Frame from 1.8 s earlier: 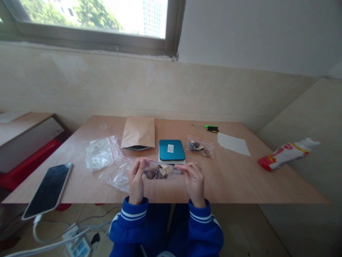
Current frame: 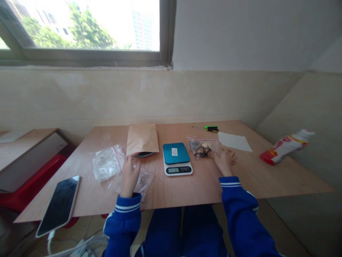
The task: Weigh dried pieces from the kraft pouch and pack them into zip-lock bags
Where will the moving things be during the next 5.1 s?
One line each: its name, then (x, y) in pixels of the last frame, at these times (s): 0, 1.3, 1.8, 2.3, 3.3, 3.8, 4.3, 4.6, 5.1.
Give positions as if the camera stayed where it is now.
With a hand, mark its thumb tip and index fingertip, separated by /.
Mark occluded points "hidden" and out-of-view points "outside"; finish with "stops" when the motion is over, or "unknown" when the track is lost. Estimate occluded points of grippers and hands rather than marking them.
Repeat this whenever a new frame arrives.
small bunch of dark dried pieces: hidden hidden hidden (151, 150) (175, 148) (172, 151) stops
left hand: (139, 161)/(140, 154) (147, 144)/(146, 140) (146, 142)/(145, 139) (147, 141)/(146, 138) (143, 139)/(143, 136) (143, 140)/(142, 138) (143, 140)/(142, 137) (143, 141)/(142, 137) (144, 139)/(144, 136)

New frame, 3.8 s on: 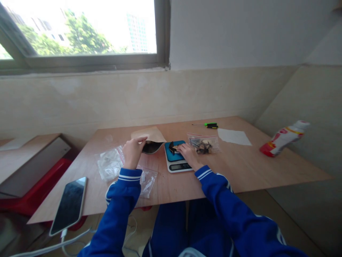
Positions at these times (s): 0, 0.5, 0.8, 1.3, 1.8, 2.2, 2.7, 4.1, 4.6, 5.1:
orange-brown dried pieces: hidden hidden hidden hidden hidden hidden (164, 144) hidden (179, 149) (179, 149)
right hand: (177, 148)/(178, 151) (182, 150)/(182, 151) (182, 147)/(179, 144) (155, 149)/(145, 151) (148, 143)/(143, 144) (152, 147)/(151, 148) (171, 146)/(168, 144) (154, 149)/(145, 152) (152, 151)/(149, 151) unknown

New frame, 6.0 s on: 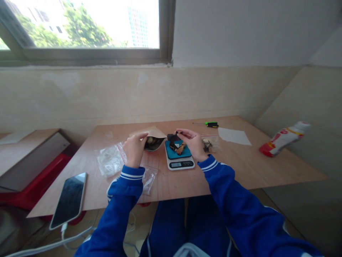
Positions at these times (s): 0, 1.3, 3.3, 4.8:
left hand: (146, 137)/(145, 134) (144, 144)/(145, 141) (152, 137)/(151, 134) (143, 145)/(144, 142)
right hand: (177, 135)/(176, 130) (186, 149)/(187, 148) unknown

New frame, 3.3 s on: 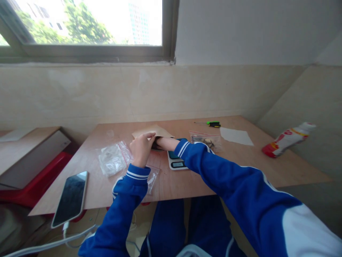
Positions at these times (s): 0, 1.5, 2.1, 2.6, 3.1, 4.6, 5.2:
pale tan dried piece: hidden (183, 138) (172, 154) (174, 153) stops
small tan dried piece: hidden hidden hidden hidden hidden (202, 154) (192, 151)
left hand: (154, 136)/(153, 133) (145, 144)/(145, 141) (145, 144)/(145, 142) (145, 143)/(145, 142) (145, 143)/(145, 140) (143, 137)/(142, 135) (147, 134)/(145, 132)

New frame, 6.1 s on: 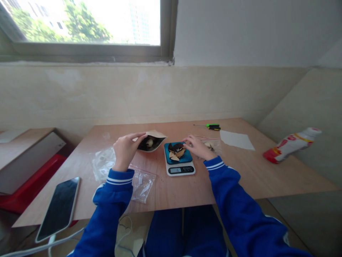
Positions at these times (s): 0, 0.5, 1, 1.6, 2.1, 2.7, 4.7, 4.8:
dark brown curled dried piece: (181, 152) (181, 152) (194, 134) (199, 136) (190, 143) (180, 154) hidden hidden
right hand: (184, 144)/(182, 143) (182, 146)/(182, 147) (197, 132)/(196, 132) (202, 135)/(201, 135) (193, 141)/(192, 142) (184, 155)/(179, 150) unknown

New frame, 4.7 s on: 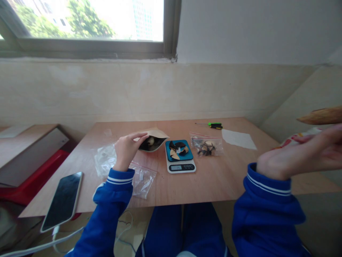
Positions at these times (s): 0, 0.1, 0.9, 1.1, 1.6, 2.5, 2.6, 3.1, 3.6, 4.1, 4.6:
empty clear zip-lock bag: (143, 181) (143, 181) (143, 181) (143, 181) (143, 181) (142, 176) (153, 173) (171, 167) (171, 164) (181, 162) (176, 155)
long tan dried piece: hidden (298, 113) (182, 156) (182, 156) hidden hidden hidden hidden hidden hidden hidden
left hand: (147, 136)/(144, 134) (147, 136)/(144, 134) (147, 136)/(144, 133) (148, 136)/(144, 133) (151, 146)/(149, 143) (155, 179)/(156, 181) (161, 176)/(163, 173) (176, 188)/(185, 185) (175, 180)/(174, 174) (166, 174)/(165, 178) (166, 153)/(164, 161)

